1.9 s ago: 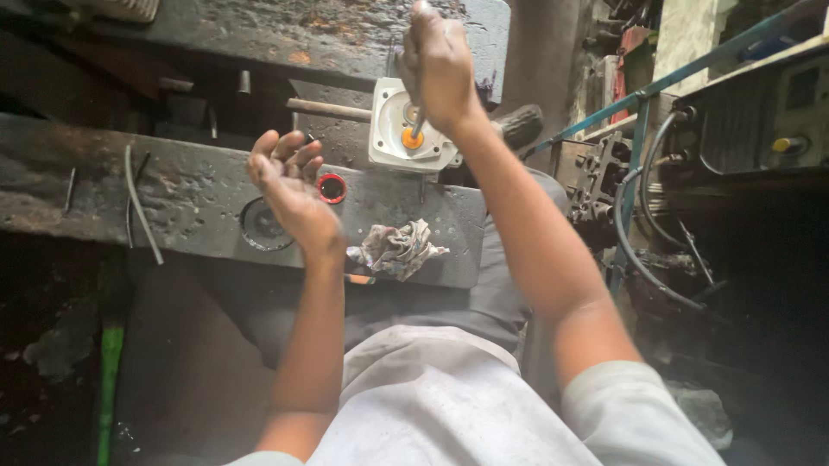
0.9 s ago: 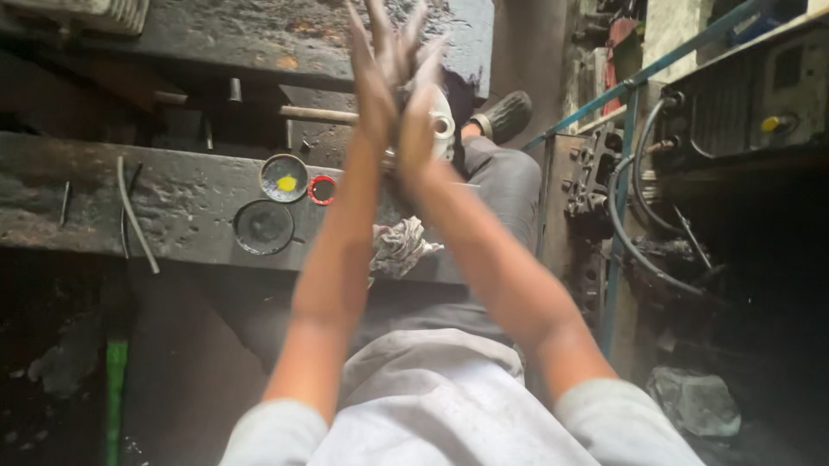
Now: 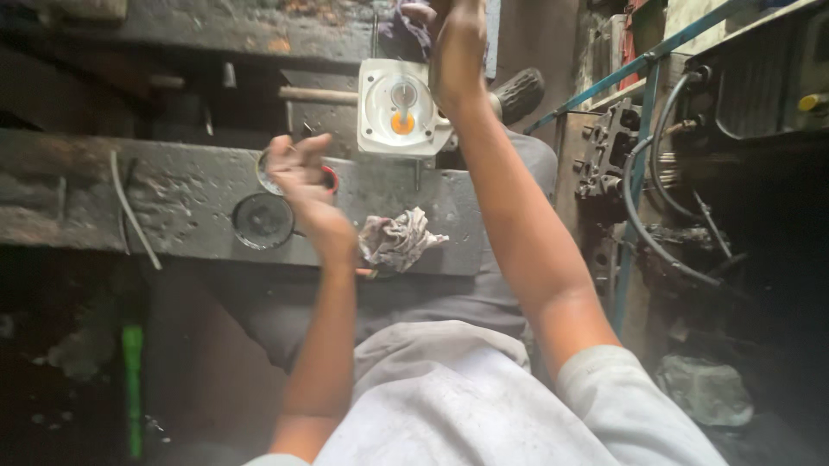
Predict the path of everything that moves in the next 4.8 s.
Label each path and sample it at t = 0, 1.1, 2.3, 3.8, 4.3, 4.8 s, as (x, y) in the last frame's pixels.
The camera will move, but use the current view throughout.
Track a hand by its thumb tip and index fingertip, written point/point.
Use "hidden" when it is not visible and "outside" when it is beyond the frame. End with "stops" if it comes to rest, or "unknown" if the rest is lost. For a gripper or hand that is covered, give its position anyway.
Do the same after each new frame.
left hand: (278, 178)/(289, 139) outside (350, 30)/outside (376, 44)/outside (439, 144)/(424, 68) (424, 125)/(401, 56)
right hand: outside (423, 56)/(414, 32) (435, 68)/(437, 43) (446, 26)/(422, 29) outside outside

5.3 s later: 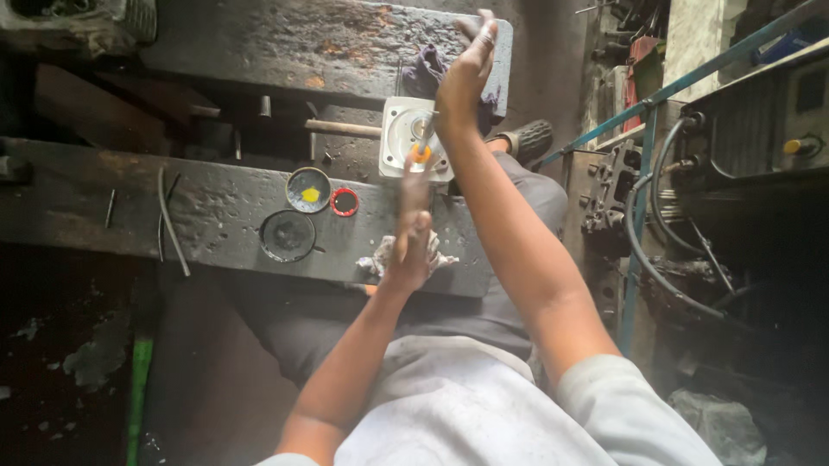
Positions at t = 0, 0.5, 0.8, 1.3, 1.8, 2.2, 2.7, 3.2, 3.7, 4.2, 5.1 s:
valve lapping stick with orange suction cup: (426, 135) (427, 148) (422, 148) (439, 121) (445, 125) (425, 124) (417, 147) (422, 152) (427, 142) (430, 126) (440, 131)
left hand: (411, 209)/(402, 155) (291, 180)/(302, 157) (326, 166)/(335, 144) (427, 167)/(420, 100) (431, 172)/(420, 105) (413, 172)/(406, 117) (443, 249)/(442, 242) (445, 250)/(443, 243) (420, 217)/(414, 204) (404, 123)/(409, 50) (445, 179)/(423, 104)
right hand: (490, 26)/(476, 9) (453, 73)/(448, 110) (450, 89)/(436, 120) (489, 46)/(471, 42) unknown

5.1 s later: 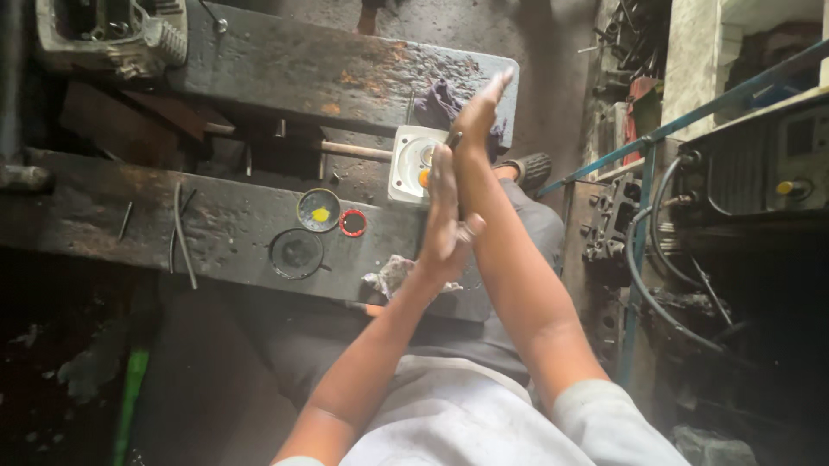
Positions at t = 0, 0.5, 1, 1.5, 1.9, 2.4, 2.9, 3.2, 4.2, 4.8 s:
valve lapping stick with orange suction cup: (444, 150) (435, 153) (433, 165) (447, 141) (661, 192) (559, 214) (533, 222) (545, 216) (402, 234) (399, 224)
metal engine valve: hidden hidden hidden hidden (497, 190) (457, 273) (459, 276) (460, 278) (276, 328) (243, 306)
purple cloth: (443, 104) (443, 104) (443, 104) (443, 104) (435, 56) (417, 226) (430, 251) (428, 268) (343, 378) (356, 323)
left hand: (449, 198)/(429, 125) (427, 227)/(416, 174) (336, 189)/(332, 175) (411, 101)/(394, 102) (416, 46)/(415, 49) (447, 252)/(444, 255) (452, 289)/(445, 267) (443, 303)/(439, 278) (298, 363)/(325, 331) (283, 308)/(287, 282)
right hand: (510, 60)/(490, 53) (490, 69)/(497, 49) (426, 167)/(424, 149) (441, 143)/(447, 133) (618, 185)/(604, 181) (552, 208)/(532, 221) (515, 221)/(503, 234) (530, 216)/(516, 228) (418, 254)/(435, 249) (439, 343)/(425, 330)

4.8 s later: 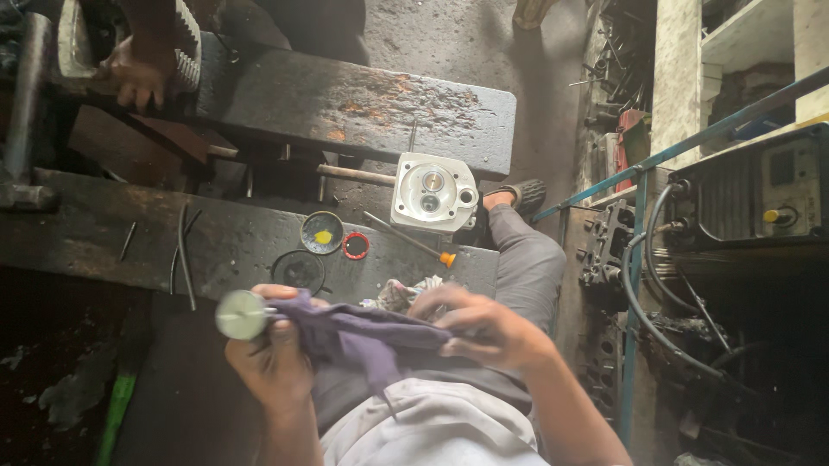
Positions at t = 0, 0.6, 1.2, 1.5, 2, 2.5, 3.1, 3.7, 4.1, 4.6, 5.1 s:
metal engine valve: (256, 315) (398, 330) (412, 327) (418, 326) (427, 325) (421, 313) (434, 297) (439, 286) (435, 288) (442, 300) (435, 292)
purple cloth: (363, 337) (412, 328) (411, 324) (426, 341) (435, 351) (434, 346) (441, 316) (443, 332) (444, 337) (435, 318) (449, 307)
left hand: (295, 318)/(299, 293) (380, 329)/(397, 303) (382, 330)/(405, 307) (383, 319)/(381, 315) (389, 309)/(405, 305) (427, 310)/(411, 300) (431, 290)/(423, 283) (428, 279)/(441, 261) (446, 288)/(428, 273) (416, 294)/(437, 271) (443, 283)/(418, 276)
right hand: (444, 358)/(430, 344) (431, 360)/(422, 339) (430, 339)/(412, 323) (471, 349)/(454, 336) (453, 331)/(438, 313) (454, 329)/(442, 306) (457, 309)/(466, 288) (463, 312)/(452, 281) (455, 311)/(447, 288) (468, 300)/(447, 288) (451, 315)/(467, 292)

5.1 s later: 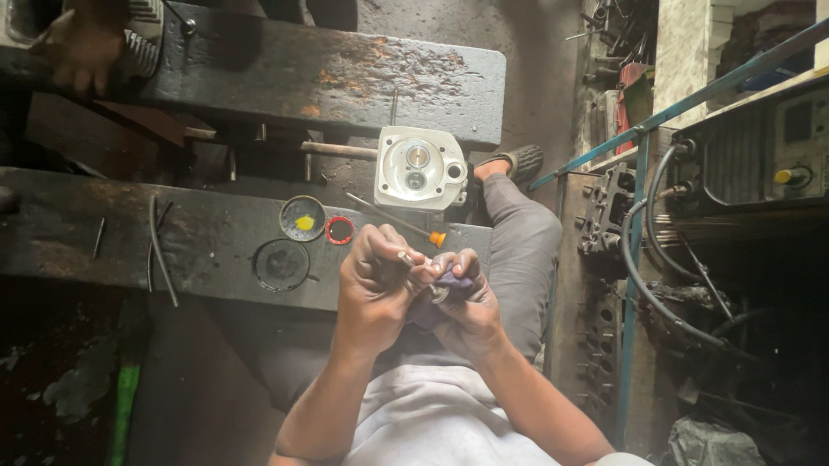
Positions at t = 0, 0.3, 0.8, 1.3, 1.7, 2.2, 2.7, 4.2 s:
metal engine valve: (424, 276) (426, 280) (427, 276) (425, 276) (420, 273) (420, 276) (347, 257) hidden
purple cloth: (440, 290) (434, 298) (441, 298) (430, 301) (432, 296) (430, 298) (467, 279) (434, 268)
left hand: (431, 267)/(404, 261) (425, 264)/(414, 252) (409, 276)/(414, 255) (424, 262)/(412, 249) (407, 267)/(412, 253) (418, 267)/(405, 257) (353, 253)/(340, 242) (407, 257)/(398, 251)
right hand: (442, 298)/(458, 273) (446, 303)/(446, 273) (446, 295)/(448, 274) (442, 298)/(435, 264) (439, 292)/(436, 256) (437, 295)/(428, 265) (471, 261)/(453, 255) (489, 299)/(477, 292)

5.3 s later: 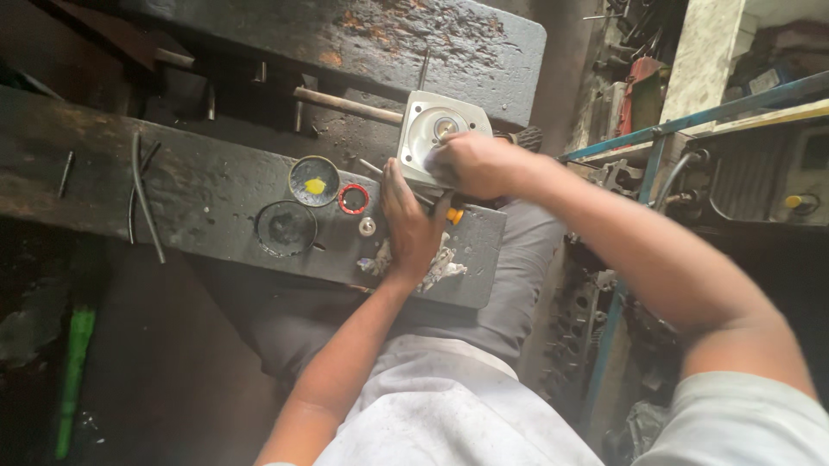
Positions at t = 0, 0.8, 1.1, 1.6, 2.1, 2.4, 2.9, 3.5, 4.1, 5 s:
purple cloth: (439, 160) (444, 169) (450, 169) (460, 170) (443, 125) (435, 165) (431, 155) (481, 113) (465, 129) (485, 156)
right hand: (435, 167)/(433, 167) (431, 141)/(442, 150) (436, 175)/(442, 169) (458, 144)/(451, 147) (443, 137)/(439, 126) (449, 187)/(437, 176) (452, 173)/(430, 165) (485, 132)/(498, 131) (463, 181)/(451, 165) (462, 188)/(455, 170)

